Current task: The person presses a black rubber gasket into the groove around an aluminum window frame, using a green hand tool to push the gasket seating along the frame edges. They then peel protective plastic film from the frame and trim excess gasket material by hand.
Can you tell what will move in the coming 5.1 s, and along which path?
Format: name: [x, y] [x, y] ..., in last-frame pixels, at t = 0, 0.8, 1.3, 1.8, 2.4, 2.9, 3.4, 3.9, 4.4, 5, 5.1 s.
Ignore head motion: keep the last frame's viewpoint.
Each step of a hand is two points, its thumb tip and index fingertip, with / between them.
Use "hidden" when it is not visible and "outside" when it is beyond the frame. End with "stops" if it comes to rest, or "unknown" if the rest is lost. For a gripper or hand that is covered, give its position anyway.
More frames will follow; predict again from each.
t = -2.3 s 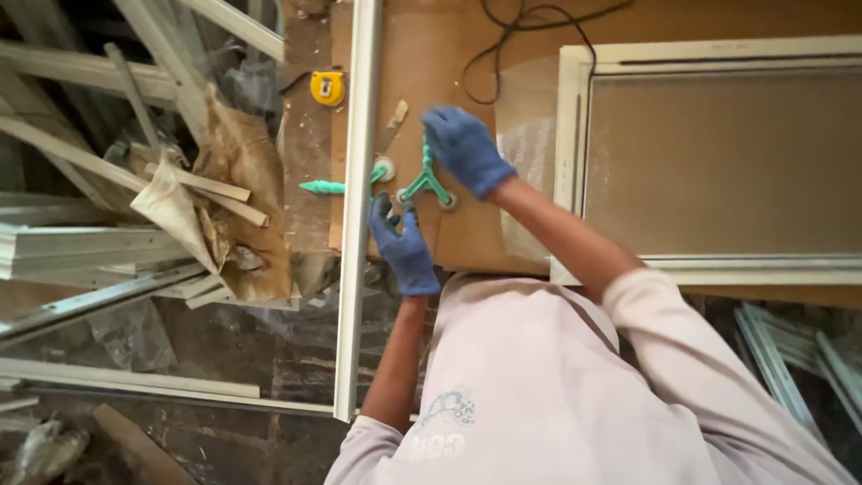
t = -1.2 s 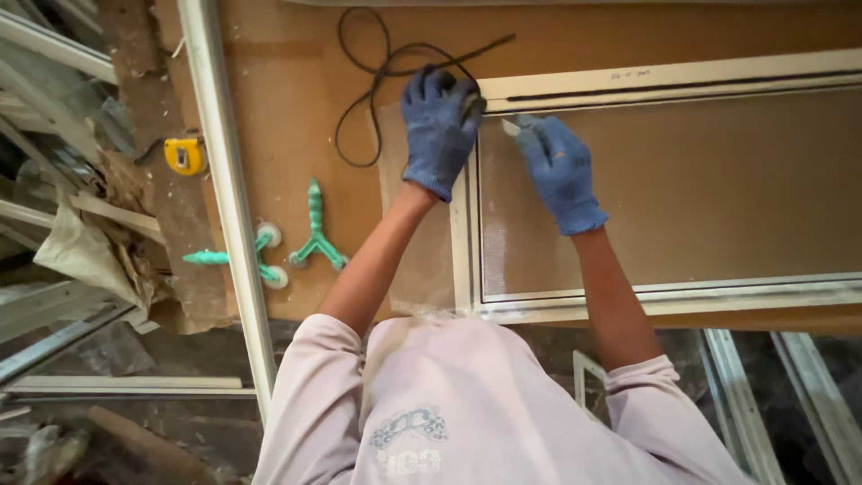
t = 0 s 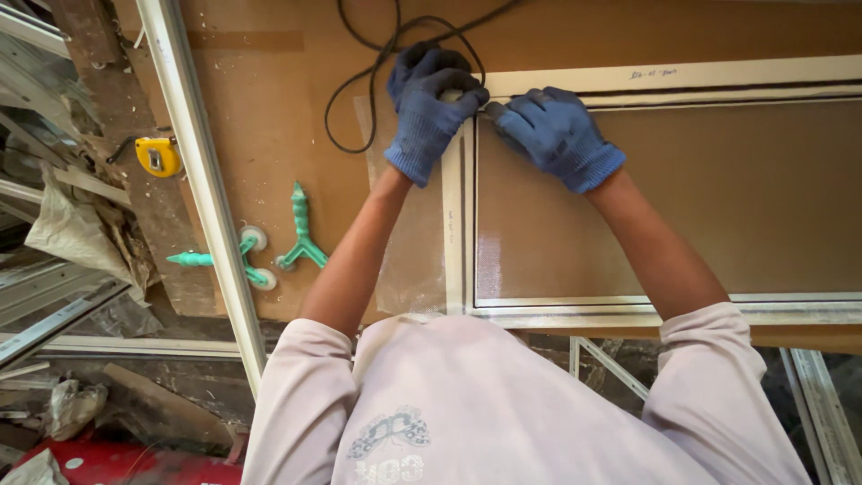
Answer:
green Y-shaped roller tool: [302, 238] [302, 238] [302, 238] [302, 238] [302, 238] [302, 238] [302, 238] [325, 214] [555, 164] [537, 128] [548, 108]
small knife with pale handle: [490, 112] [492, 107] [529, 97] [550, 162] [562, 179] [583, 239] [464, 204] [352, 237] stops
left hand: [482, 96]/[472, 90] [481, 92]/[473, 90] [476, 81]/[469, 61] [491, 83]/[491, 20] [490, 72]/[491, 12] [490, 91]/[495, 42] [440, 129]/[430, 98] [335, 216]/[320, 210] [502, 245]/[483, 186] [501, 245]/[496, 195] [501, 245]/[496, 194]
right hand: [501, 128]/[498, 115] [510, 128]/[500, 112] [540, 112]/[537, 99] [553, 127]/[544, 140] [567, 174]/[561, 159] [587, 243]/[580, 232] [449, 227]/[440, 198] [353, 281]/[356, 225] [518, 154]/[517, 149] [504, 113]/[509, 149] [504, 112]/[511, 149]

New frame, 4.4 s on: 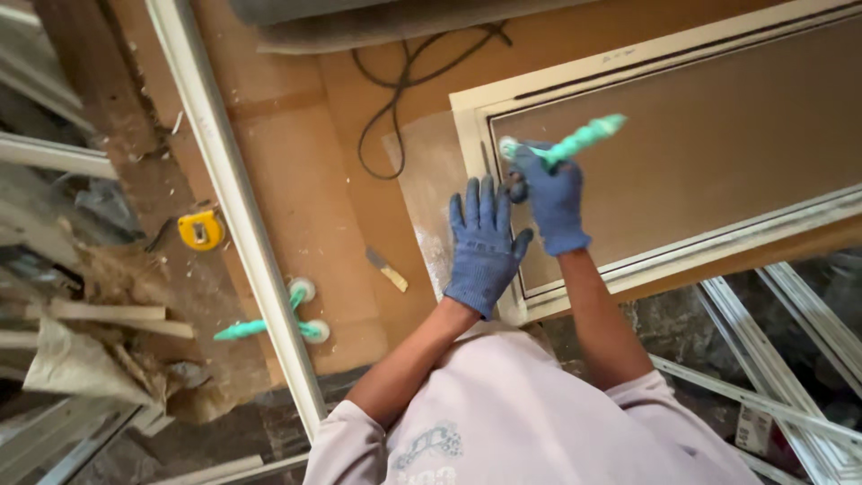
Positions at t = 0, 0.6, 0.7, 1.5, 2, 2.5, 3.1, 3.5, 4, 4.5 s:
green Y-shaped roller tool: [556, 151] [528, 131] [531, 113] [574, 217] [384, 287] [346, 271] stops
small knife with pale handle: [387, 271] [387, 271] [387, 271] [387, 271] [387, 271] [387, 271] [347, 236] [371, 233] [584, 154] [505, 133]
left hand: [530, 232]/[502, 186] [521, 243]/[503, 201] [520, 242]/[503, 200] [504, 213]/[489, 166] [487, 275]/[464, 247] [427, 293]/[415, 289] [367, 242]/[350, 257] [392, 245]/[385, 245] [542, 112]/[533, 85] [436, 42]/[431, 32]
right hand: [524, 151]/[519, 150] [498, 126]/[509, 155] [498, 125]/[510, 155] [552, 211]/[533, 227] [399, 307]/[393, 311] [584, 305]/[582, 290] [607, 258]/[610, 248] [527, 236]/[512, 223] [586, 152]/[571, 145] [515, 127]/[512, 138]

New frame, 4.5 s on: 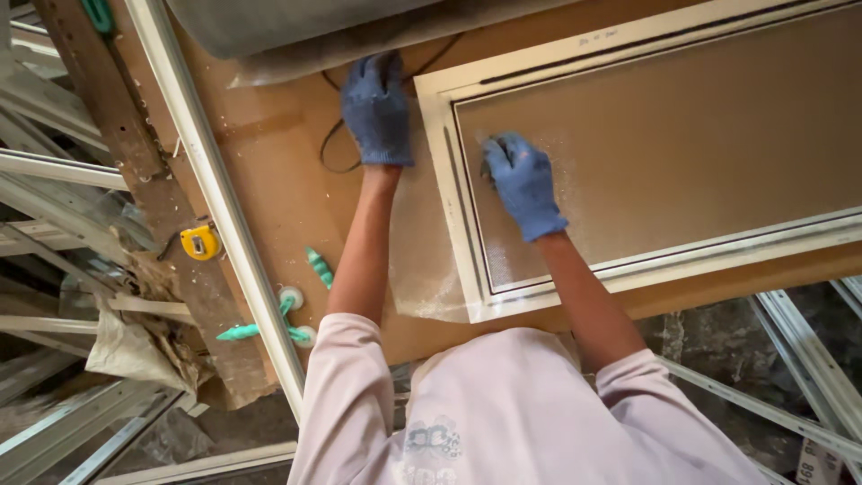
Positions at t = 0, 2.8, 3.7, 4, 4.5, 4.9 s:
small knife with pale handle: [486, 145] [524, 328] [489, 272] [495, 288] [494, 332] [493, 291]
wide translucent mesh strip: [420, 229] [420, 229] [417, 244] [417, 251] [416, 253] [419, 260]
right hand: [491, 141]/[491, 152] [529, 335]/[526, 326] [498, 283]/[503, 287] [500, 298]/[505, 300] [502, 334]/[506, 334] [497, 303]/[502, 308]

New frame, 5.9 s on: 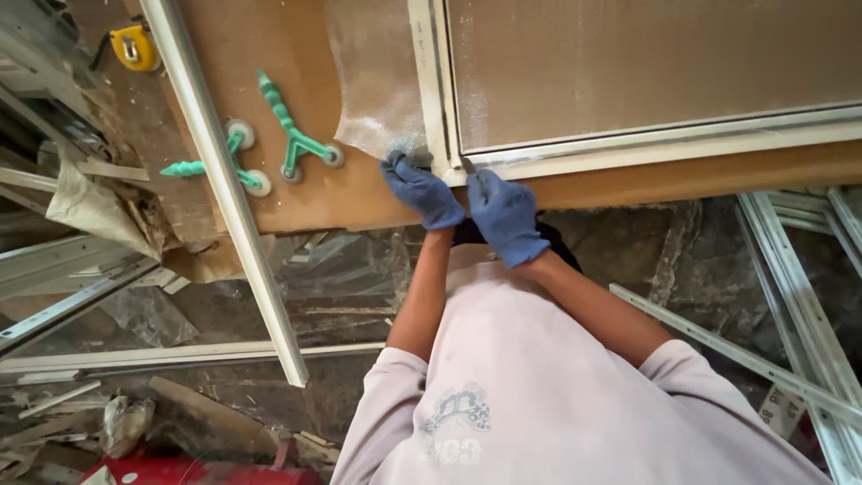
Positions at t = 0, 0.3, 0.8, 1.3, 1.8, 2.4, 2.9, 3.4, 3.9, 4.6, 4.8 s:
small knife with pale handle: [469, 167] [496, 132] [479, 118] [479, 99] [464, 112] [464, 128] [467, 132] [469, 127] [466, 152] [551, 149] [552, 150]
wide translucent mesh strip: [377, 81] [367, 86] [359, 46] stops
left hand: [397, 160]/[403, 152] [393, 175]/[400, 170] [342, 178]/[335, 168] [454, 105]/[450, 75] [443, 109]/[439, 103] [429, 102]/[426, 95] [426, 153]/[411, 132] [428, 147]/[420, 138] [434, 120]/[431, 96] [347, 158]/[330, 143] [392, 157]/[358, 138]
right hand: [470, 176]/[475, 181] [495, 148]/[496, 160] [480, 122]/[481, 130] [485, 107]/[483, 112] [467, 120]/[473, 129] [466, 136]/[472, 146] [469, 140]/[477, 152] [470, 135]/[475, 145] [470, 160]/[478, 168] [551, 162]/[545, 168] [555, 161]/[548, 167]

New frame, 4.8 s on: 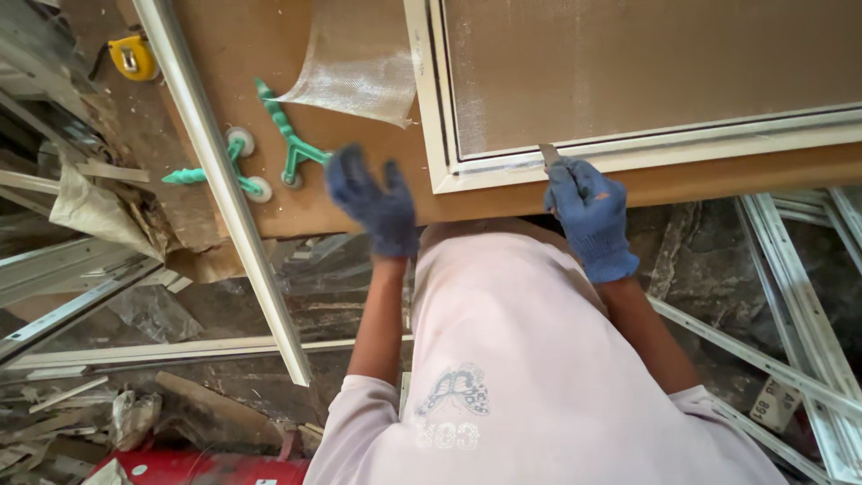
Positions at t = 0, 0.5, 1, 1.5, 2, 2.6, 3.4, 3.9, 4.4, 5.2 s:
small knife with pale handle: [551, 158] [625, 149] outside outside outside [470, 96] [431, 134] [434, 132] [449, 128] [499, 119]
white aluminum screen frame: [640, 78] [640, 78] outside outside [858, 11] [672, 26] outside stops
narrow translucent mesh strip: hidden hidden hidden hidden hidden [617, 145] [597, 139] [592, 141] [594, 138] [519, 137]
left hand: [392, 163]/[359, 146] [434, 164]/[411, 130] [410, 171]/[412, 169] [506, 132]/[523, 153] [463, 130]/[472, 140] [399, 145]/[401, 155] [431, 153]/[430, 158] [431, 159]/[429, 162] [426, 162]/[425, 164] [414, 175]/[405, 173]
right hand: [554, 169]/[547, 174] [627, 159]/[622, 152] outside outside outside [491, 95]/[493, 96] [446, 135]/[448, 130] [449, 132]/[457, 126] [462, 124]/[470, 120] [509, 115]/[518, 109]

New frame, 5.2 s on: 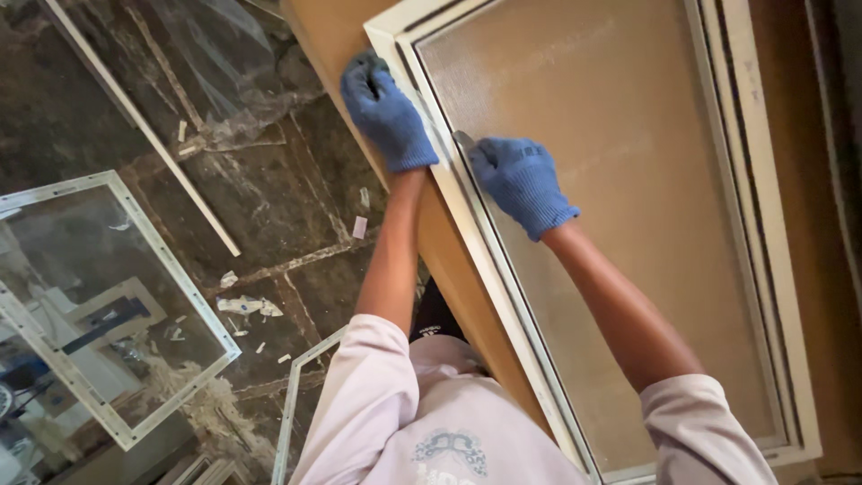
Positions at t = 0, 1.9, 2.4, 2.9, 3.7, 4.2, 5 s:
small knife with pale handle: [465, 141] [597, 452] [600, 474] [614, 470] [628, 462] [628, 446] [561, 374]
narrow translucent mesh strip: [455, 168] hidden hidden hidden hidden hidden [493, 304]
right hand: [472, 149]/[479, 158] [604, 460]/[603, 458] outside [618, 482]/[620, 480] [628, 473]/[626, 468] [630, 457]/[623, 453] [568, 385]/[568, 382]

